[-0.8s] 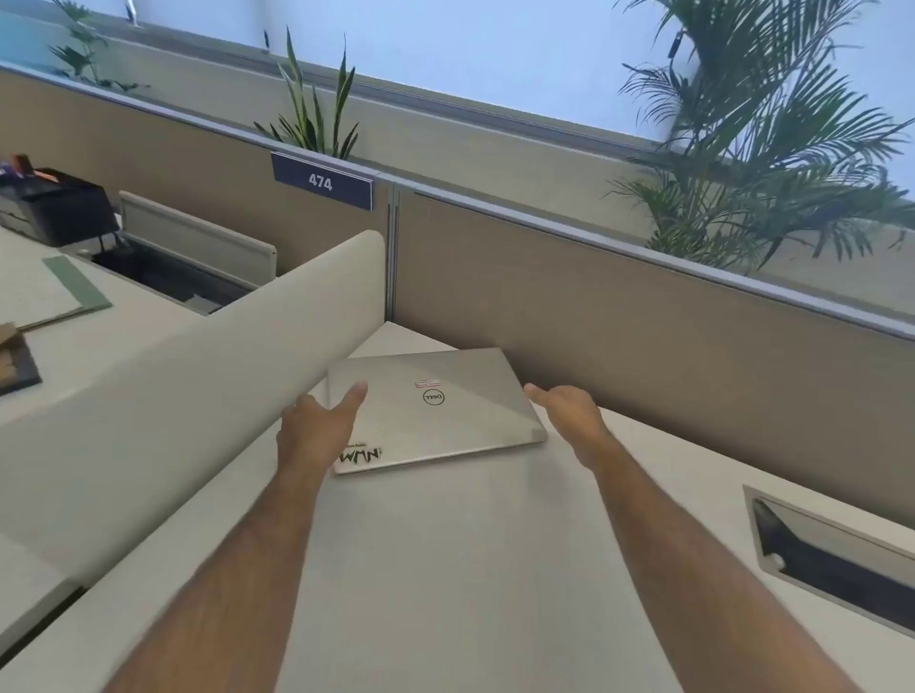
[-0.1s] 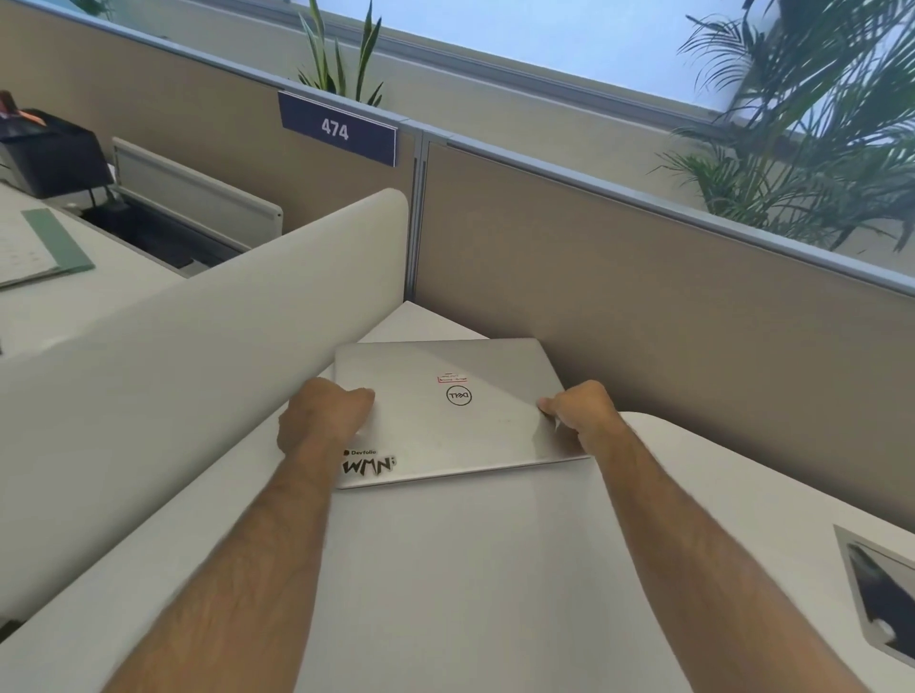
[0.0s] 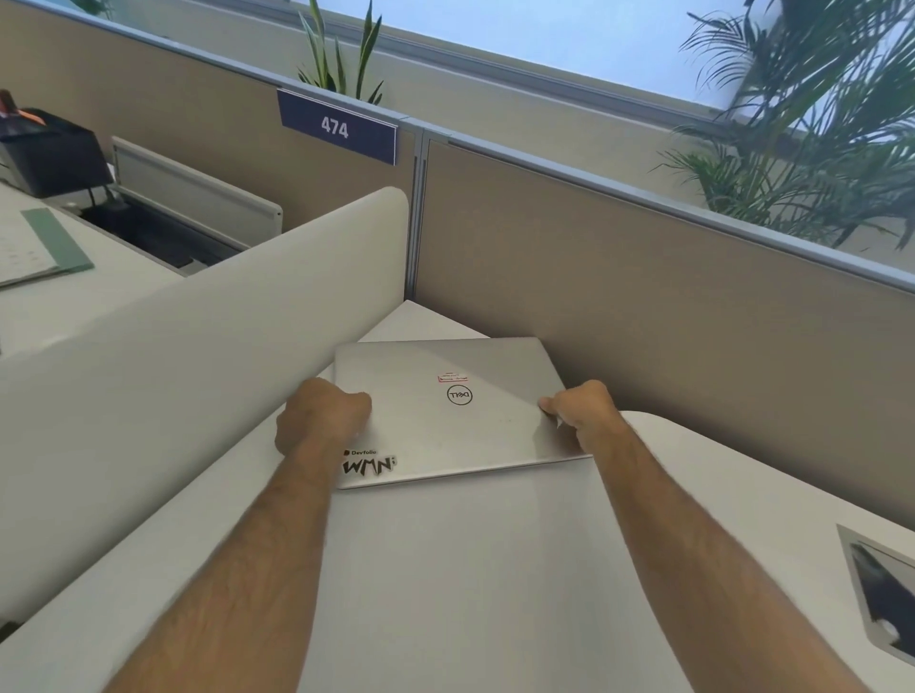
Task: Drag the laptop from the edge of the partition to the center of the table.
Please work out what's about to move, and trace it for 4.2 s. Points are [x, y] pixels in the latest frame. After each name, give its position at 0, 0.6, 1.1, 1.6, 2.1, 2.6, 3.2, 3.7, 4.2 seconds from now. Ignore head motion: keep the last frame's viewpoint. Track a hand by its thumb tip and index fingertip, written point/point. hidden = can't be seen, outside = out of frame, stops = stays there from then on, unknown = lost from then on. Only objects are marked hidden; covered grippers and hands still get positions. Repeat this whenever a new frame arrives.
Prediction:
silver Dell laptop: [459, 404] [473, 431] [508, 500] [613, 686] outside outside outside outside outside
left hand: [361, 406]/[337, 410] [367, 434]/[341, 442] [372, 495]/[347, 511] [438, 672]/[409, 682] outside outside outside outside outside
right hand: [540, 405]/[561, 410] [563, 434]/[580, 432] [626, 502]/[652, 507] outside outside outside outside outside outside

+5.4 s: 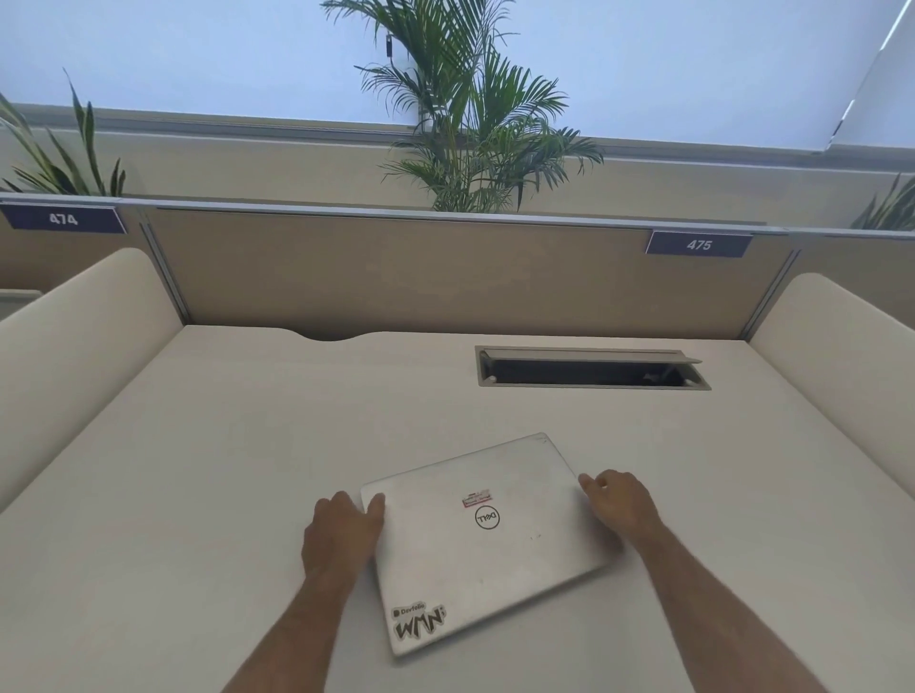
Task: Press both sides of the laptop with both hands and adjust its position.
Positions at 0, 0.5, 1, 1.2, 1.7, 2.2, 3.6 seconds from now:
silver Dell laptop: [488, 530] [488, 529] [488, 524] [484, 521] [481, 521] [480, 520] [478, 504]
left hand: [376, 495]/[351, 517] [391, 512]/[371, 528] [376, 502]/[372, 512] [372, 496]/[370, 506] [369, 491]/[369, 496] [382, 502]/[379, 505] [378, 507]/[382, 493]
right hand: [585, 476]/[597, 505] [558, 501]/[575, 504] [574, 517]/[585, 513] [570, 518]/[577, 516] [567, 527]/[578, 532] [568, 525]/[591, 530] [566, 508]/[581, 511]

